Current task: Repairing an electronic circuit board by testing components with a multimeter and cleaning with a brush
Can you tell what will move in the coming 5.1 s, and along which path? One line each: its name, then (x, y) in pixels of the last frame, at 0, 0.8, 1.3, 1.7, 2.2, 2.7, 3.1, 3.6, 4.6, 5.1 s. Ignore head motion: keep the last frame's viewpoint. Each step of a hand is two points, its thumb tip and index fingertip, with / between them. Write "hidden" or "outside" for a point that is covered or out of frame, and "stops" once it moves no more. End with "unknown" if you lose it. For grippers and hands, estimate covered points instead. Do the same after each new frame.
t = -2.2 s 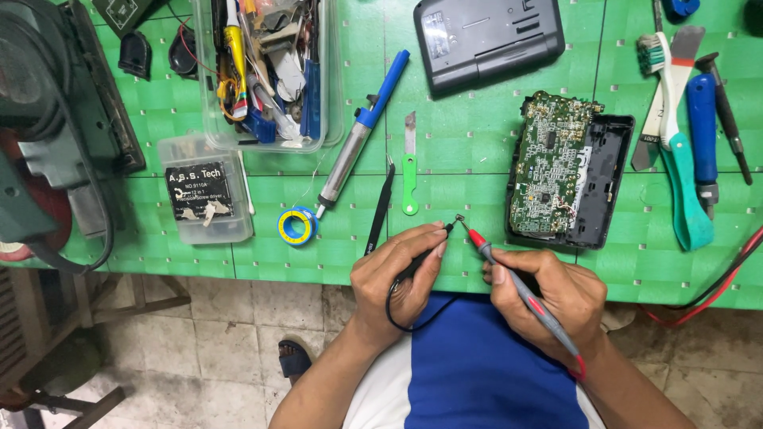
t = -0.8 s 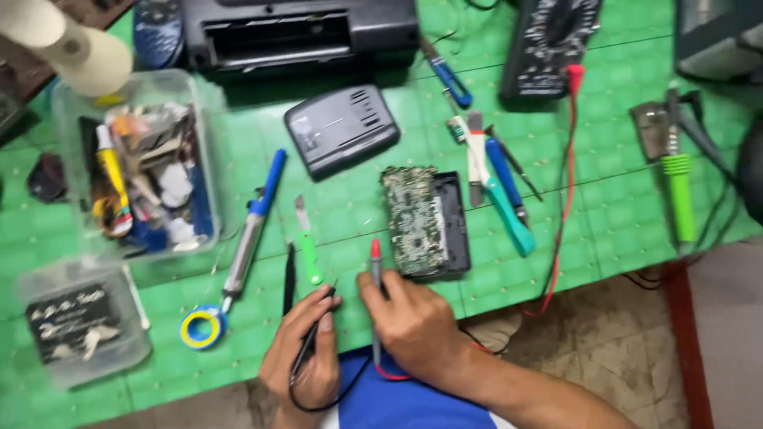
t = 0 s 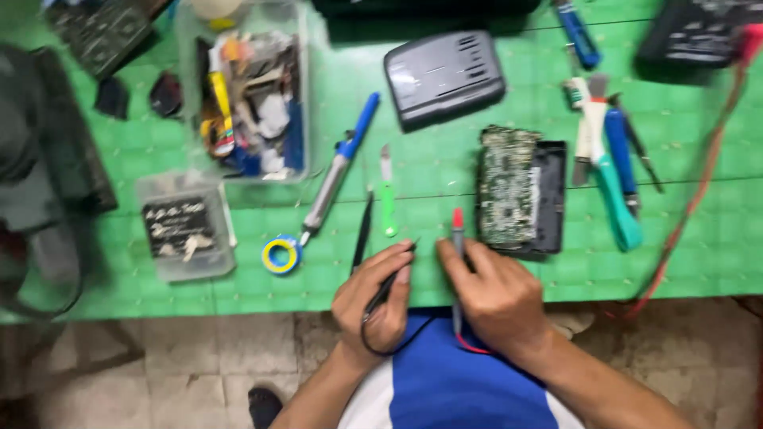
red and grey multimeter probe: (458, 268) (496, 316) (495, 313) stops
black multimeter probe: (389, 284) (404, 278) stops
left hand: (403, 269)/(408, 256) (421, 266)/(426, 259) stops
right hand: (452, 256)/(442, 240) (468, 293)/(474, 279) (467, 288)/(472, 275) stops

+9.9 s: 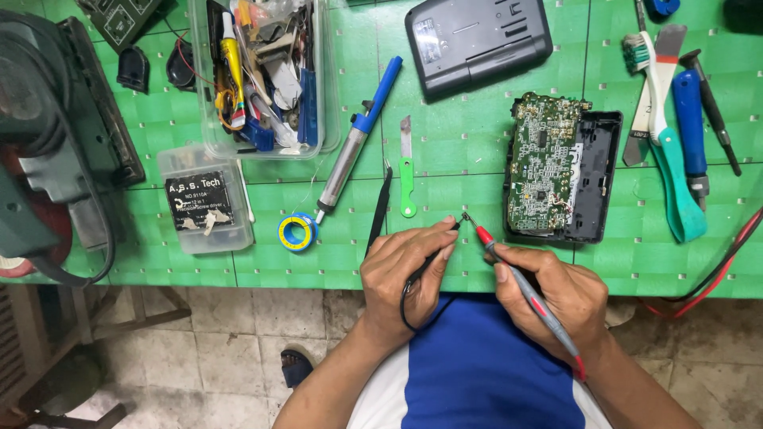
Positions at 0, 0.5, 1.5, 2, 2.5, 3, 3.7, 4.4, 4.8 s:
red and grey multimeter probe: (528, 296) (529, 295) (611, 305) (618, 173) (637, 163) stops
black multimeter probe: (428, 259) (428, 259) (401, 188) (404, 169) stops
tiny electronic component: (465, 216) (465, 216) (465, 216) (465, 216) (475, 210) (487, 203) (507, 195) (525, 215) (523, 225)
left hand: (448, 244)/(454, 237) (446, 243)/(454, 237) (392, 194)/(418, 170) (377, 194)/(420, 137) (472, 207)/(461, 203) (478, 208)/(485, 206) (492, 196)/(503, 190) (515, 226)/(514, 205) (514, 231)/(508, 218)
right hand: (500, 267)/(506, 251) (500, 268)/(506, 250) (595, 273)/(595, 246) (685, 217)/(633, 140) (661, 227)/(645, 210) (528, 240)/(554, 187) (531, 198)/(535, 177) (537, 223)/(551, 201) (549, 233)/(549, 214)

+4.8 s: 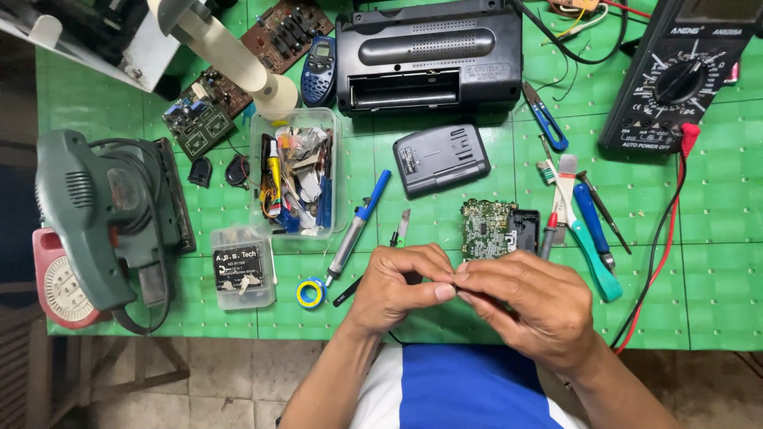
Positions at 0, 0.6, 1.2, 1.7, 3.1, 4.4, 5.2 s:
tiny electronic component: (455, 287) (465, 312) (473, 308) (476, 308) (400, 298) (453, 275) (457, 294)
left hand: (454, 291)/(450, 283) (460, 320)/(454, 313) (468, 311)/(466, 311) (473, 311)/(473, 314) (404, 302)/(396, 290) (453, 279)/(452, 267) (456, 300)/(451, 291)
right hand: (462, 292)/(460, 281) (479, 319)/(474, 302) (495, 318)/(485, 300) (493, 320)/(489, 303) (397, 313)/(396, 297) (455, 278)/(458, 276) (463, 293)/(466, 289)

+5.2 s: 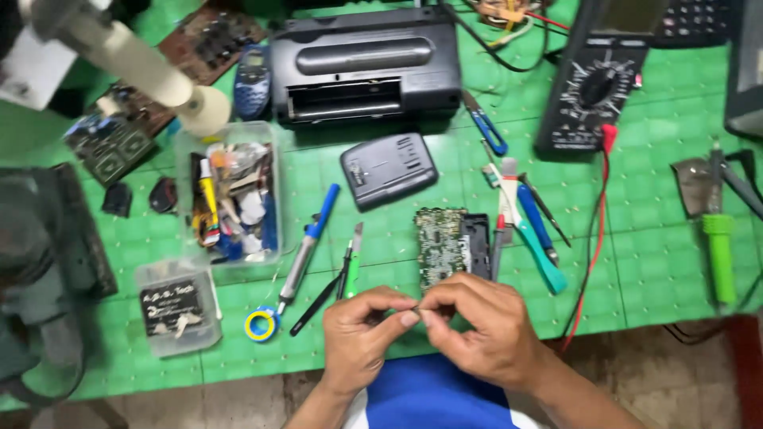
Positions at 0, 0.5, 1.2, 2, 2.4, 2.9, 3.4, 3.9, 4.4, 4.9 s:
tiny electronic component: (417, 310) (434, 314) (433, 307) (399, 262) (388, 247) (395, 254) (391, 254) (386, 251) stops
teal and white toothbrush: (522, 228) (522, 228) (522, 228) (524, 226) (562, 228) (474, 266) (504, 265) (458, 267) (460, 260) (466, 261)
left hand: (417, 314)/(411, 306) (429, 316)/(423, 308) (430, 311)/(424, 304) (395, 269)/(396, 262) (384, 256)/(386, 247) (390, 261)/(391, 253) (385, 263)/(388, 253) (379, 260)/(384, 253) stops
right hand: (424, 310)/(426, 306) (444, 311)/(449, 311) (440, 308)/(444, 308) (527, 235)/(537, 223) (553, 247)/(574, 232) (481, 274)/(449, 247) (500, 273)/(484, 241) (454, 264)/(450, 251) (452, 265)/(448, 257) (454, 271)/(453, 258)

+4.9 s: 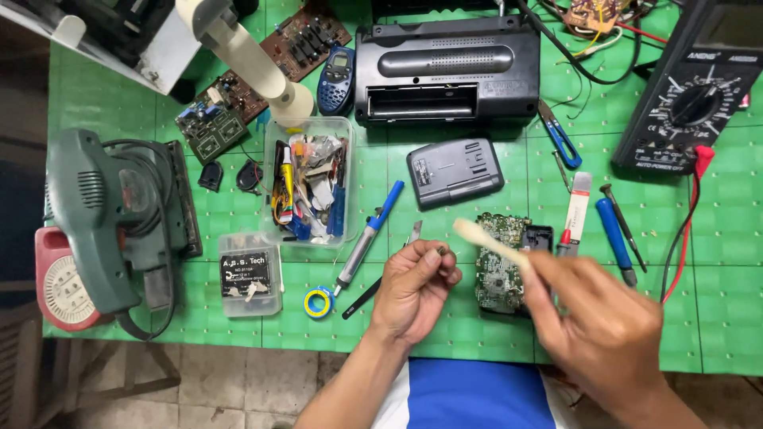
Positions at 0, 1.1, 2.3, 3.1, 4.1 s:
teal and white toothbrush: (532, 266) (503, 272) (517, 273) (531, 257) (506, 276)
left hand: (440, 256)/(443, 248) (464, 271)/(460, 255) (448, 257)/(448, 248) (449, 258)/(450, 251) (457, 267)/(456, 258)
right hand: (521, 272)/(520, 260) (485, 267)/(477, 248) (514, 274)/(508, 259) (526, 263)/(521, 253) (484, 279)/(476, 259)

